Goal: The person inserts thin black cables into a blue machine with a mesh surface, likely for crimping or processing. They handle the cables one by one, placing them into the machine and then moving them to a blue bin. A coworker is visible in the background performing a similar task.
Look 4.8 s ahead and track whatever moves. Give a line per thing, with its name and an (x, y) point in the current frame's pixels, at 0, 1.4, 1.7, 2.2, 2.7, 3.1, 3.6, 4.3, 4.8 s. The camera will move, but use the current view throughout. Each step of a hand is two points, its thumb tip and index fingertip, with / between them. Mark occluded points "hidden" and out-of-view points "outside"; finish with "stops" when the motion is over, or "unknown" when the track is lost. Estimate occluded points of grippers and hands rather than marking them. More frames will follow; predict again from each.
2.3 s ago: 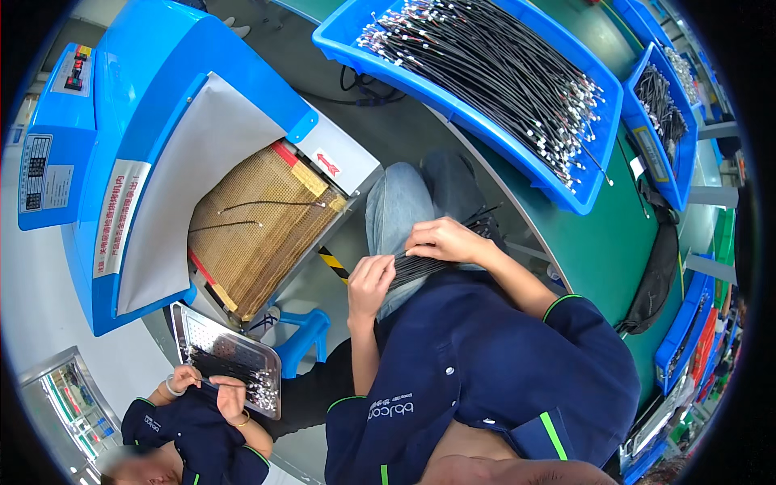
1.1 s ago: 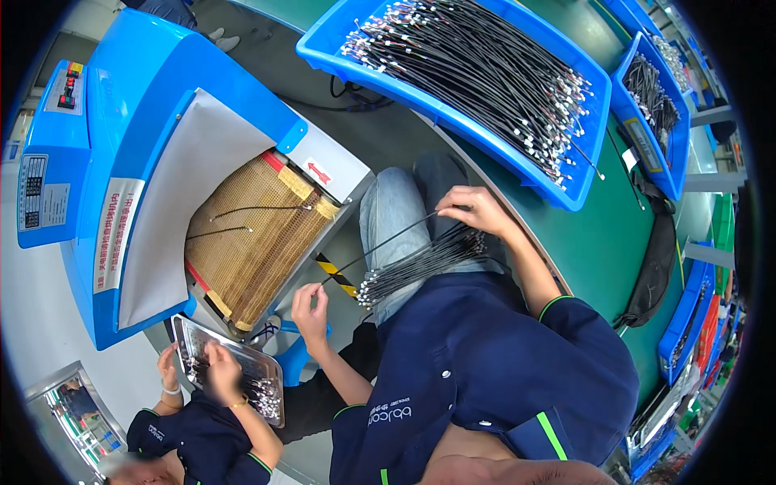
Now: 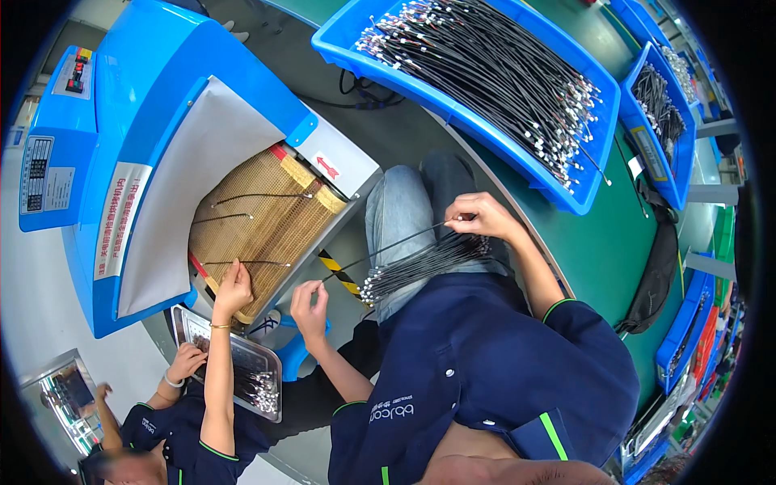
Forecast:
thin black cable: (382, 250) (275, 203) stops
thin black cable: hidden hidden hidden hidden (447, 231) (446, 227) (441, 230) (416, 237) (389, 239)
left hand: (321, 286)/(318, 282) (238, 243)/(232, 236) (322, 256)/(320, 248) (372, 271)/(370, 262) (388, 260)/(387, 257) (389, 258)/(389, 254) (387, 258)/(384, 253) (368, 263)/(365, 259) (330, 276)/(326, 273)
right hand: (449, 225)/(449, 219) (369, 218)/(366, 211) (429, 251)/(429, 244) (428, 250)/(426, 247) (407, 257)/(403, 251) (410, 254)/(407, 248) (408, 253)/(406, 246) (418, 241)/(418, 233) (440, 219)/(439, 212)

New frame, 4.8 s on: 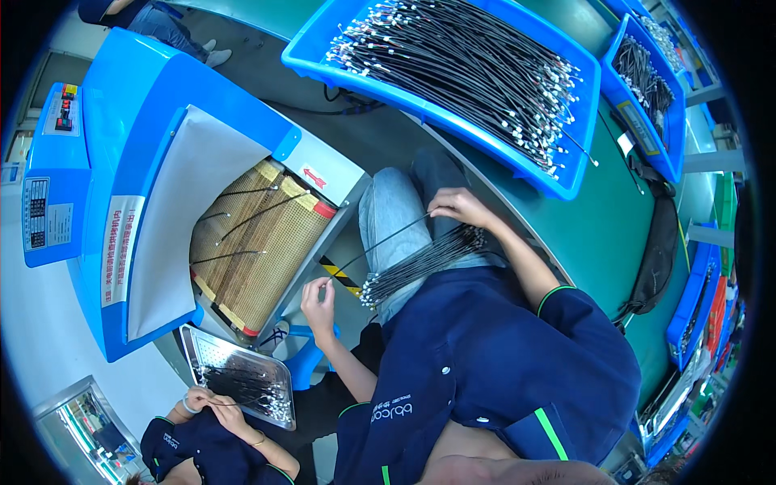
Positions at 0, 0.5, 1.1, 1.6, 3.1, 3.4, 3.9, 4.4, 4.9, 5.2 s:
thin black cable: (381, 242) (375, 243) (366, 254) (362, 255) (251, 253) (255, 232) stops
thin black cable: hidden hidden hidden hidden hidden hidden hidden (404, 250) (434, 233) (434, 233)
left hand: (329, 283)/(325, 280) (325, 286)/(322, 283) (318, 291)/(315, 288) (317, 294)/(314, 292) (238, 257)/(233, 253) (248, 266)/(240, 259) (361, 280)/(359, 270) (371, 272)/(367, 266) (389, 265)/(385, 259) (386, 265)/(383, 260)
right hand: (431, 217)/(430, 210) (428, 214)/(428, 208) (433, 224)/(433, 219) (430, 226)/(431, 219) (330, 223)/(325, 215) (381, 234)/(379, 227) (430, 249)/(429, 244) (426, 244)/(422, 240) (401, 260)/(397, 254) (405, 256)/(401, 251)

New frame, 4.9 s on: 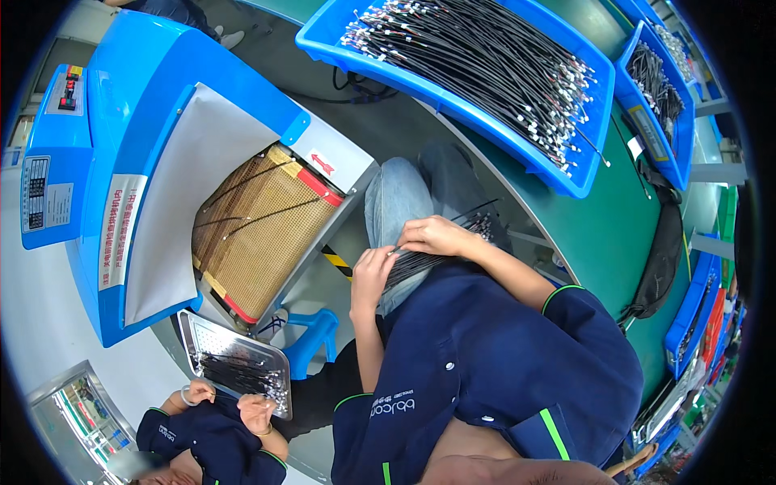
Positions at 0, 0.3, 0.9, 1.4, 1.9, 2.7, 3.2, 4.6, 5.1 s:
thin black cable: (441, 226) (441, 225) (440, 221) (436, 224) (423, 227) (387, 235) (378, 238) (371, 240) (313, 229)
left hand: (394, 255)/(390, 249) (391, 256)/(388, 251) (390, 255)/(387, 250) (389, 256)/(387, 252) (373, 257)/(370, 254) (336, 270)/(333, 267) (325, 275)/(321, 272) (315, 276)/(311, 273) (266, 252)/(262, 250)
right hand: (407, 251)/(403, 245) (411, 247)/(407, 242) (414, 244)/(411, 239) (411, 245)/(408, 241) (419, 235)/(415, 229) (432, 217)/(430, 210) (438, 209)/(436, 201) (439, 214)/(439, 208) (385, 209)/(385, 203)

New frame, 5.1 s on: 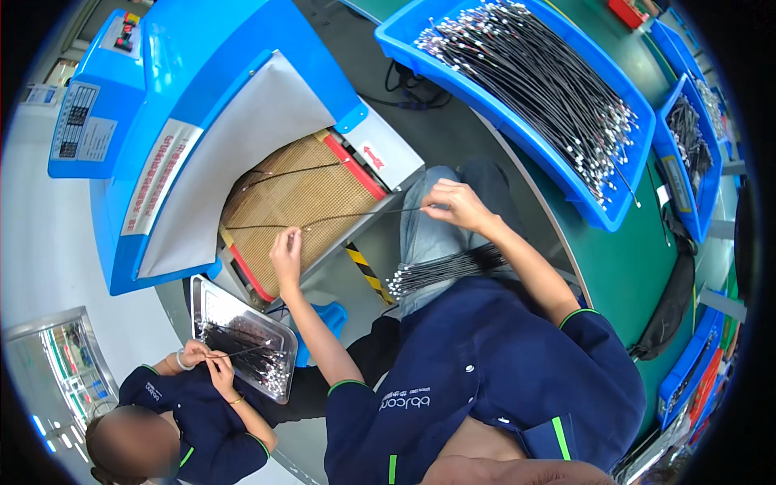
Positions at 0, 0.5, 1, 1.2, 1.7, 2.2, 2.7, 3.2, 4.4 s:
thin black cable: (361, 215) (312, 199) (315, 192) (328, 175) stops
thin black cable: hidden hidden hidden hidden hidden (472, 231) (473, 232) (474, 233) (430, 227)
left hand: (299, 232)/(296, 229) (273, 209)/(271, 207) (272, 207)/(263, 199) (310, 228)/(303, 219) (402, 269)/(402, 263) (416, 258)/(415, 256) (424, 254)/(419, 248) (421, 252)/(421, 246) (375, 253)/(372, 250)
right hand: (427, 211)/(428, 206) (378, 197)/(378, 192) (397, 203)/(397, 195) (446, 234)/(446, 229) (464, 255)/(465, 251) (443, 254)/(438, 246) (437, 252)/(435, 246) (435, 252)/(432, 245) (465, 224)/(467, 215)

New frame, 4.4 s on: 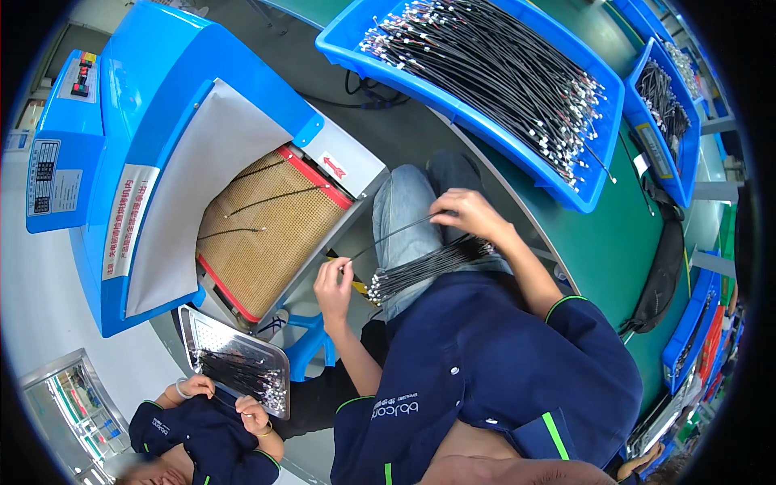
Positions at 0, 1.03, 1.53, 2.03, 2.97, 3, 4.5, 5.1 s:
thin black cable: (398, 230) (383, 236) (375, 239) (292, 229) (272, 203) stops
left hand: (349, 263)/(345, 260) (321, 275)/(317, 272) (316, 274)/(311, 271) (262, 242)/(260, 241) (304, 246)/(295, 234) (337, 252)/(327, 236) (422, 277)/(419, 262) (418, 267)/(411, 253)
right hand: (434, 222)/(435, 213) (447, 212)/(448, 206) (443, 219)/(445, 212) (372, 211)/(377, 204) (392, 221)/(390, 213) (404, 226)/(401, 218) (445, 262)/(445, 252) (445, 260)/(449, 254)

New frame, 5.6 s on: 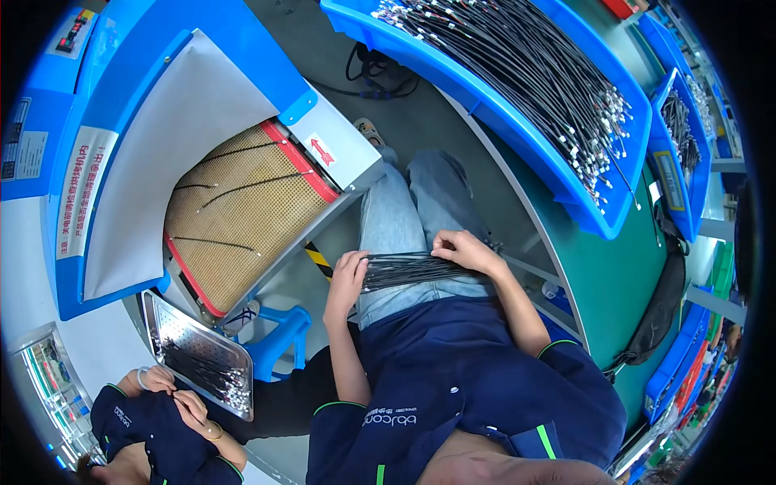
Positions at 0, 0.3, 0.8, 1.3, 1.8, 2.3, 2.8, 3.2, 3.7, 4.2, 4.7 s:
thin black cable: (403, 253) (405, 243) (410, 232) (429, 231) (444, 226) (453, 226) (448, 229) (444, 233) (392, 236) (379, 237) (375, 246)
left hand: (366, 262)/(366, 253) (369, 255)/(369, 242) (369, 250)/(365, 235) (377, 252)/(374, 246) (384, 256)/(381, 249) (388, 258)/(384, 248) (384, 259)/(383, 254) (382, 261)/(382, 256) (323, 270)/(320, 266) (306, 275)/(303, 271) (297, 279)/(295, 275)
right hand: (434, 253)/(440, 250) (440, 240)/(438, 236) (449, 229)/(446, 226) (430, 240)/(425, 228) (413, 249)/(411, 242) (413, 252)/(409, 243) (412, 253)/(408, 246) (408, 255)/(405, 248) (442, 228)/(443, 221) (449, 220)/(450, 213) (451, 230)/(452, 224)

